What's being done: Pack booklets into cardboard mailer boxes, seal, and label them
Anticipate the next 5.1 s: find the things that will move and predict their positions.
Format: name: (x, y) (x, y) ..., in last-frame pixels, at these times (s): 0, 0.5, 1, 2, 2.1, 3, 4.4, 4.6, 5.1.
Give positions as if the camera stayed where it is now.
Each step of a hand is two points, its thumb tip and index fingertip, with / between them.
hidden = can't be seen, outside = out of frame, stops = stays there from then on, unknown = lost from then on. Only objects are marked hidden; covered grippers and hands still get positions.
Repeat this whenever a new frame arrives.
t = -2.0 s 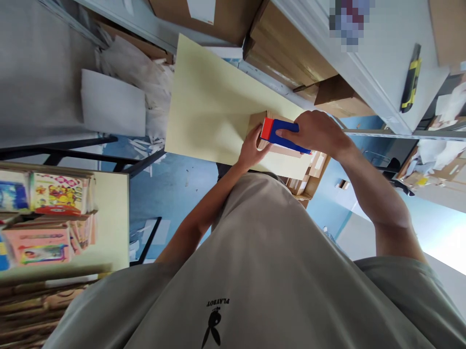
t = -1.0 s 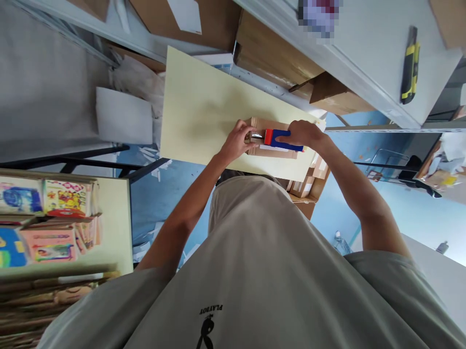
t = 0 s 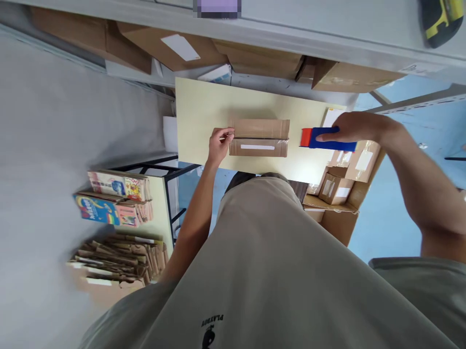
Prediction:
brown cardboard mailer box: (260, 138) (260, 137) (259, 138) (218, 123) stops
blue and orange tape dispenser: (324, 139) (309, 140) (292, 138) (258, 134) (263, 135) (273, 172) (280, 147) (277, 144) (275, 143)
left hand: (234, 131)/(233, 131) (235, 130)/(232, 131) (238, 134)/(232, 134) (211, 142)/(206, 140) (208, 144)/(201, 139) (252, 179)/(254, 174) (236, 145)/(234, 150) (233, 141)/(231, 146) (231, 140)/(228, 143)
right hand: (311, 137)/(335, 138) (293, 141)/(311, 139) unknown

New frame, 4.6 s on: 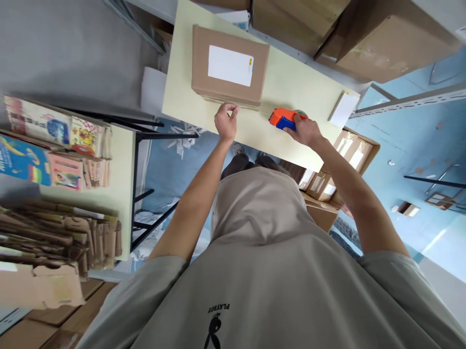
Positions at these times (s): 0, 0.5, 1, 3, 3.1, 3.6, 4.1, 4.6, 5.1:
brown cardboard mailer box: (229, 66) (229, 66) (228, 65) (222, 91) (223, 90) (219, 90) stops
blue and orange tape dispenser: (285, 119) (283, 117) (286, 118) (240, 129) (241, 128) (302, 118) (292, 120) (287, 127) (281, 133)
left hand: (239, 101)/(235, 108) (235, 103)/(231, 106) (248, 84)/(252, 90) (256, 87)/(225, 60) (257, 87)/(230, 58) (255, 93)/(234, 57) (255, 68)/(237, 75) (237, 111)/(232, 102) (235, 114)/(239, 119)
right hand: (281, 126)/(292, 119) (277, 124)/(288, 118) (280, 125)/(290, 118) (238, 136)/(232, 140) (238, 137)/(233, 140) (300, 127)/(304, 121) (287, 127)/(289, 125) (281, 138)/(283, 127) (277, 144)/(279, 132)

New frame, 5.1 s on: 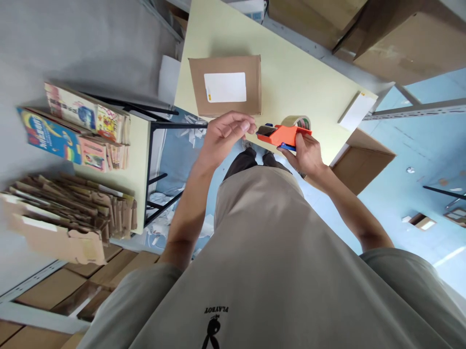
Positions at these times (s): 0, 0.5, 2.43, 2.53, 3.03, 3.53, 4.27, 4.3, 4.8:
blue and orange tape dispenser: (284, 135) (277, 148) (247, 126) (246, 128) (249, 124) (297, 122) (256, 127) (256, 127) (300, 121)
left hand: (236, 116)/(240, 120) (249, 141)/(244, 139) (218, 113)/(220, 121) (219, 112)/(219, 119) (221, 93)/(219, 99) (212, 94)/(213, 101) unknown
right hand: (277, 146)/(283, 133) (272, 158)/(280, 144) (248, 133)/(259, 124) (246, 132)/(257, 124) (246, 133)/(253, 126) (288, 129)/(295, 123) (259, 134)/(254, 130) (259, 135)/(254, 130) (290, 130)/(295, 121)

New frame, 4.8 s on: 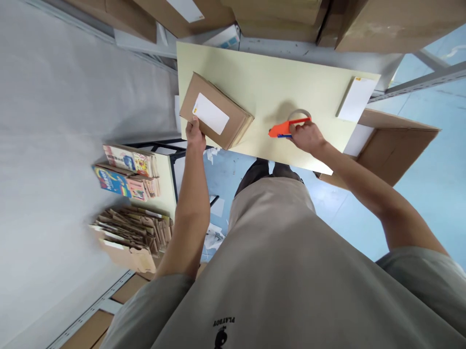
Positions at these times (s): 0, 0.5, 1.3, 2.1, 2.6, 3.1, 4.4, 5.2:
brown cardboard mailer box: (215, 112) (217, 112) hidden (197, 122) (218, 114) (247, 109) (254, 114) (252, 114)
blue and orange tape dispenser: (290, 126) (269, 119) (279, 101) outside outside stops
right hand: (284, 135)/(290, 124) (267, 130)/(272, 118) (275, 113)/(287, 112) outside (250, 141)/(256, 146) (271, 133)/(281, 117) (277, 121)/(282, 127) (292, 94)/(279, 102)

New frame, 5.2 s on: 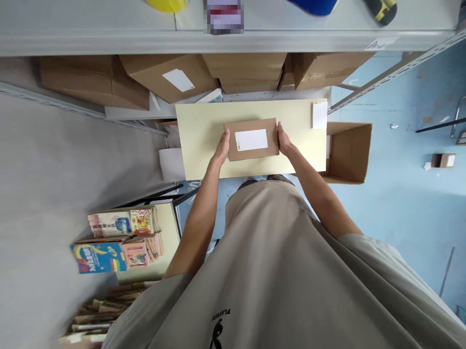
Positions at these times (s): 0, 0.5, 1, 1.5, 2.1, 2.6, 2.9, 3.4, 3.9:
brown cardboard mailer box: (251, 140) (263, 140) (275, 138) (284, 132) stops
white shipping label: hidden hidden (312, 117) (313, 116) (315, 134) (332, 164) (320, 137) (319, 130) (311, 136)

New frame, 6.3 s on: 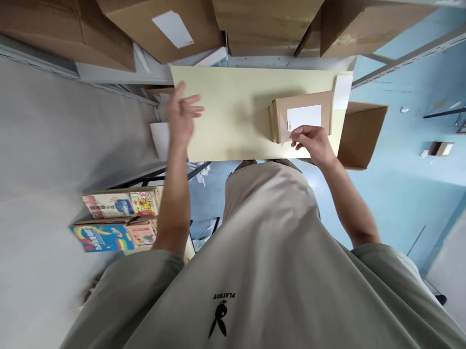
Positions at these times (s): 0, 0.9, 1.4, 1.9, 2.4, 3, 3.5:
white shipping label: (288, 142) (323, 115) (325, 108) (298, 122) (303, 117) stops
right hand: (285, 135)/(293, 139) (327, 114)/(324, 123) (345, 102)/(333, 111) (316, 132)/(318, 135) (317, 116)/(318, 121) (312, 116)/(311, 121) (310, 117)/(310, 122)

